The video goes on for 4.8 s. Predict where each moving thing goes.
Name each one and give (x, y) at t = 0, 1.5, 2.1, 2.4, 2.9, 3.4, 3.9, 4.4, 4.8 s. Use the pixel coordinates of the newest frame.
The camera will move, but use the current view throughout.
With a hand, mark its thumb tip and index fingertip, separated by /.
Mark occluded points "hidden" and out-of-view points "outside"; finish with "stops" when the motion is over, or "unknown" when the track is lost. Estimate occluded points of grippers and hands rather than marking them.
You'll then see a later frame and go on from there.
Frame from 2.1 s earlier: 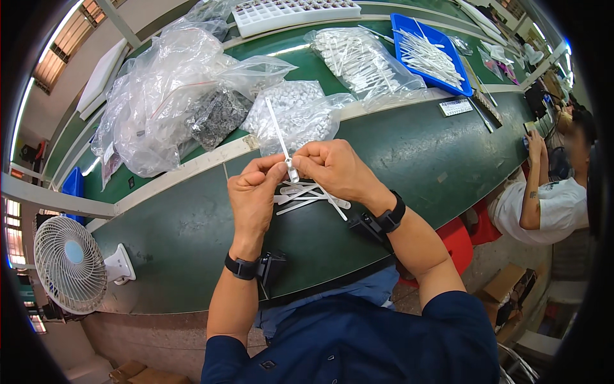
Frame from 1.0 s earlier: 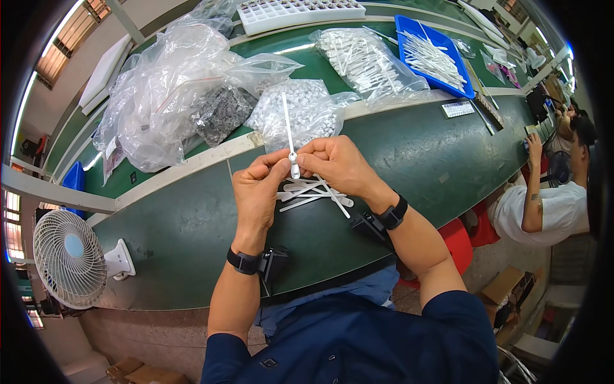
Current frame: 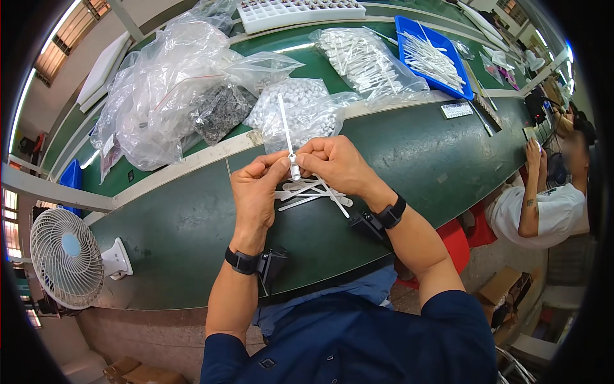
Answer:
white plastic paddle-ended stick: (331, 194) (331, 194) (331, 194) (329, 189) (341, 207) (356, 231) (358, 234) (337, 225) (331, 217)
left hand: (286, 161)/(287, 155) (264, 155)/(273, 156) (273, 154)/(283, 169) (302, 159)/(306, 165) (308, 199)/(314, 194) (316, 237)/(317, 236) (315, 240)/(319, 239) (307, 237)/(308, 237) (304, 231)/(306, 234)
right hand: (299, 158)/(299, 165) (445, 74)/(447, 73) (412, 115)/(412, 112) (322, 177)/(331, 174) (327, 259)/(298, 257) unknown

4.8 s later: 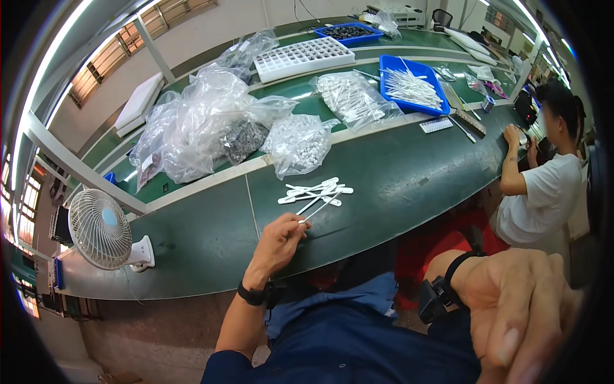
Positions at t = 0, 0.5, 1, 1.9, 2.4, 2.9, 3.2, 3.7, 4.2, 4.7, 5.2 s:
white plastic paddle-ended stick: (320, 207) (315, 205) (302, 193) (287, 152) (274, 152) (276, 154) (277, 155) (274, 154) (276, 153) (281, 153) (283, 153)
small white plastic cap: hidden hidden hidden hidden (305, 154) (295, 168) (291, 169) (290, 164) (291, 164) stops
left hand: (302, 224)/(305, 229) (300, 223)/(303, 226) (292, 214)/(297, 222) (282, 164)/(288, 163) (277, 164)/(283, 162) (285, 168)/(289, 163) (286, 170)/(288, 163) (287, 169)/(289, 161) (287, 168)/(290, 161) (289, 171)/(291, 164) (292, 171)/(293, 165)
right hand: (437, 334)/(436, 308) (411, 247)/(399, 216) (415, 196)/(407, 180) (307, 157)/(308, 155) (309, 156)/(309, 154) (299, 165)/(293, 164) (296, 168)/(289, 164) (301, 164)/(296, 160) (298, 167)/(295, 159) (298, 169)/(295, 163) (302, 169)/(300, 163)

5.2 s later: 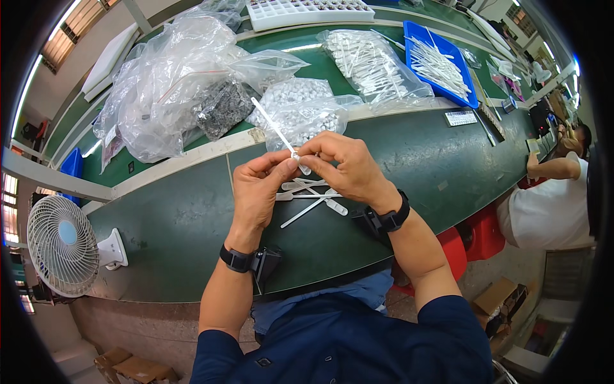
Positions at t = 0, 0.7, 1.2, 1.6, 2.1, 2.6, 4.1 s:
right hand: (306, 163)/(303, 153) (303, 160)/(304, 154) (293, 166)/(292, 160) (302, 162)/(300, 155) stops

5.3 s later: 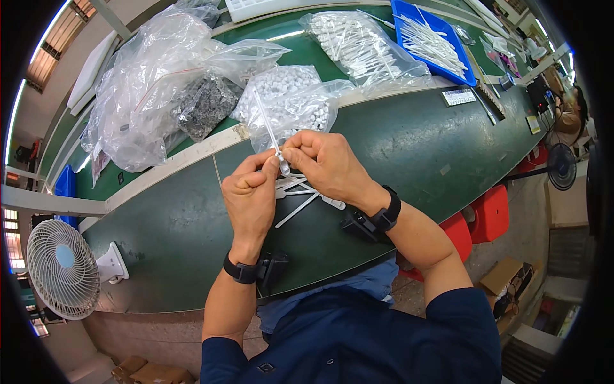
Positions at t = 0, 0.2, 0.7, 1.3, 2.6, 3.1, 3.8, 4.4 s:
white plastic paddle-ended stick: (272, 133) (266, 134) (271, 137) (262, 130) (261, 131) (259, 129) (264, 131) (269, 135)

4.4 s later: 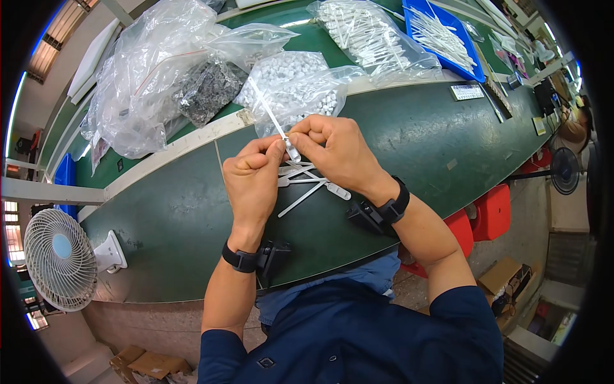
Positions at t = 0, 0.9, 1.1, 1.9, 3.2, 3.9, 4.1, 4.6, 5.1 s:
white plastic paddle-ended stick: (274, 120) (278, 124) (277, 121) (269, 114) (259, 118) (261, 119) (263, 118) (264, 118) (270, 118)
left hand: (281, 142)/(285, 141) (283, 144)/(289, 145) (284, 144)/(289, 144) (278, 138)/(281, 129) (278, 141)/(283, 139) (280, 141)/(286, 141) (280, 141)/(286, 140) (280, 142)/(285, 139) (283, 143)/(288, 144)

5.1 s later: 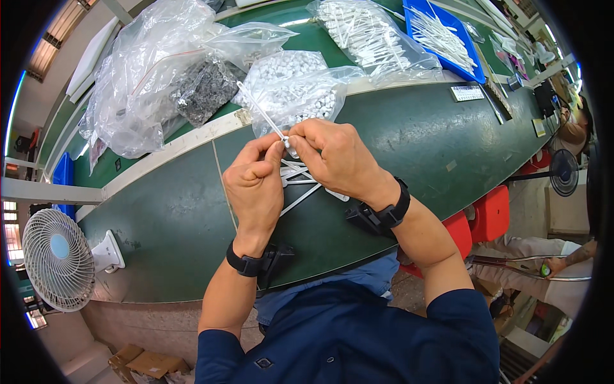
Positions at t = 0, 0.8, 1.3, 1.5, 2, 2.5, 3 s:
white plastic paddle-ended stick: (268, 119) (277, 126) (277, 120) (278, 120) (277, 121) (274, 120) (284, 122)
left hand: (281, 144)/(286, 145) (276, 141)/(279, 136) (280, 143)/(281, 136) (280, 144)/(280, 136) (278, 143)/(279, 135) (277, 145)/(278, 137) (294, 136)/(296, 132)
right hand: (292, 141)/(294, 136) (293, 140)/(290, 147) (293, 141)/(291, 145) (293, 139)/(291, 145) (293, 141)/(291, 146) (293, 143)/(291, 147) (313, 136)/(310, 134)

